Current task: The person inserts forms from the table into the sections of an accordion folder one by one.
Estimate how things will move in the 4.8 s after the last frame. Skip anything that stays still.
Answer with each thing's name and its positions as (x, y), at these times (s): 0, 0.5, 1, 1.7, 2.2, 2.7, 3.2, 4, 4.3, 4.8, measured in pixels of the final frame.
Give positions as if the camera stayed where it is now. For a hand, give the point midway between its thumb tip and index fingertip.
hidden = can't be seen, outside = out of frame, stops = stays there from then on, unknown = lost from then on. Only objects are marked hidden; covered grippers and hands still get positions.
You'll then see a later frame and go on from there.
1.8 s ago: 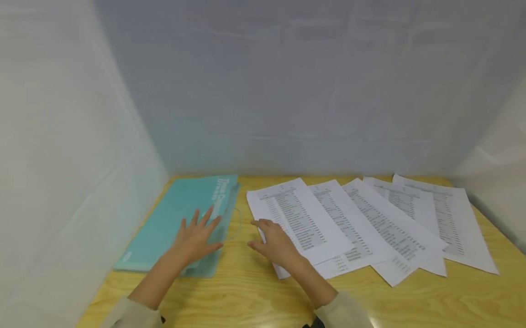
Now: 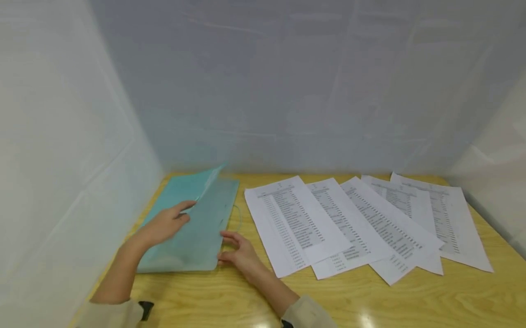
left hand: (190, 205) (170, 199) (160, 200) (153, 199) (141, 199) (147, 200) (153, 203) (158, 205) (161, 206) unknown
right hand: (213, 242) (215, 241) (215, 241) (220, 237) (220, 238) (221, 237) (254, 217) (314, 212) (313, 217) (314, 218)

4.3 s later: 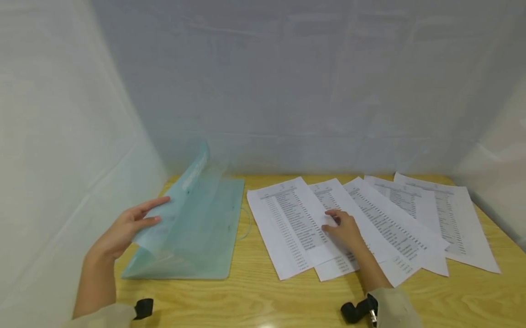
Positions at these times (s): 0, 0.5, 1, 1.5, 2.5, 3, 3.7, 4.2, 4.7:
printed white form: (294, 224) (294, 224) (294, 224) (294, 225) (295, 227) (296, 221) (303, 203) (300, 193) (283, 190)
right hand: (316, 218) (316, 219) (320, 220) (323, 220) (320, 217) (322, 215) (330, 201) (330, 194) (315, 190)

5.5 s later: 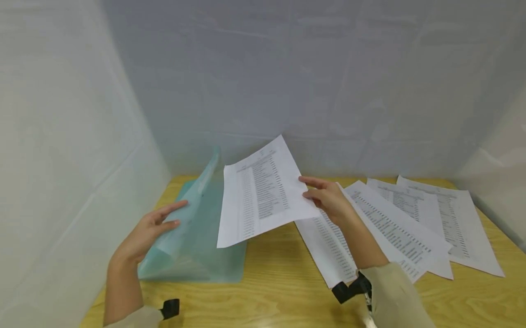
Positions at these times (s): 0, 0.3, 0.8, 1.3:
printed white form: (264, 191) (258, 192) (250, 193) (246, 195)
right hand: (293, 185) (287, 184) (275, 184) (272, 185)

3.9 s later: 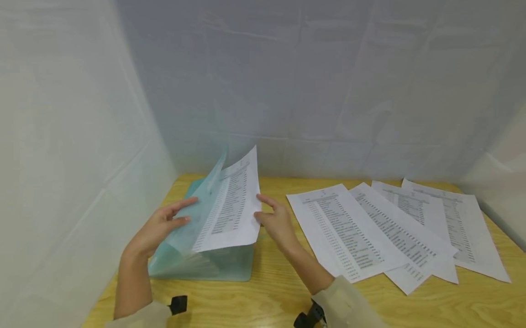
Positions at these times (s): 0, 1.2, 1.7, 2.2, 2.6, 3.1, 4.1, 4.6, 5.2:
printed white form: (228, 203) (223, 206) (220, 208) stops
right hand: (250, 202) (243, 203) (237, 206) (231, 209) (228, 212) (223, 216) (230, 212) (258, 206) (310, 201)

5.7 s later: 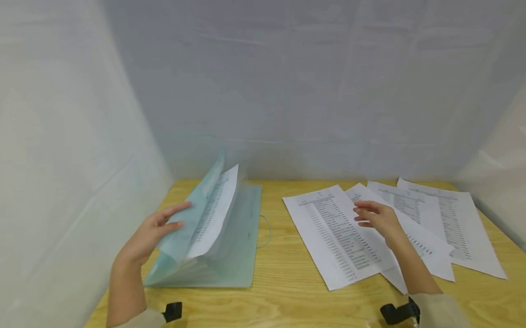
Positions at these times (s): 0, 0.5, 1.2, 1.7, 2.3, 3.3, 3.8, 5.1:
printed white form: (339, 234) (339, 234) (339, 234) (339, 234) (337, 235) (338, 234) (340, 223) (326, 208)
right hand: (347, 205) (358, 215) (360, 226) (361, 228) (361, 230) (363, 230) (366, 223) (355, 206)

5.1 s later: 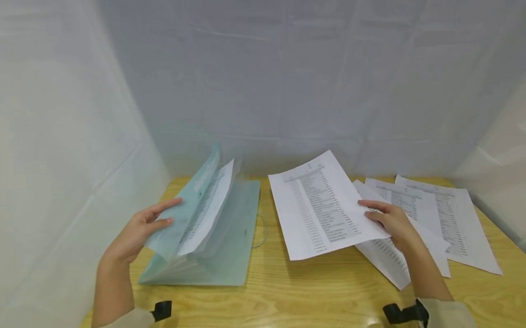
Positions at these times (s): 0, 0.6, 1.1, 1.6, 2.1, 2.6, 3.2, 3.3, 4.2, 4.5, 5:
printed white form: (323, 206) (312, 201) (299, 198) (285, 200) (275, 198) (264, 198) (255, 203) (253, 204) (240, 211) (235, 212) (230, 215)
right hand: (352, 204) (343, 197) (331, 193) (315, 192) (302, 192) (292, 194) (284, 202) (281, 205) (264, 214) (258, 215) (249, 218)

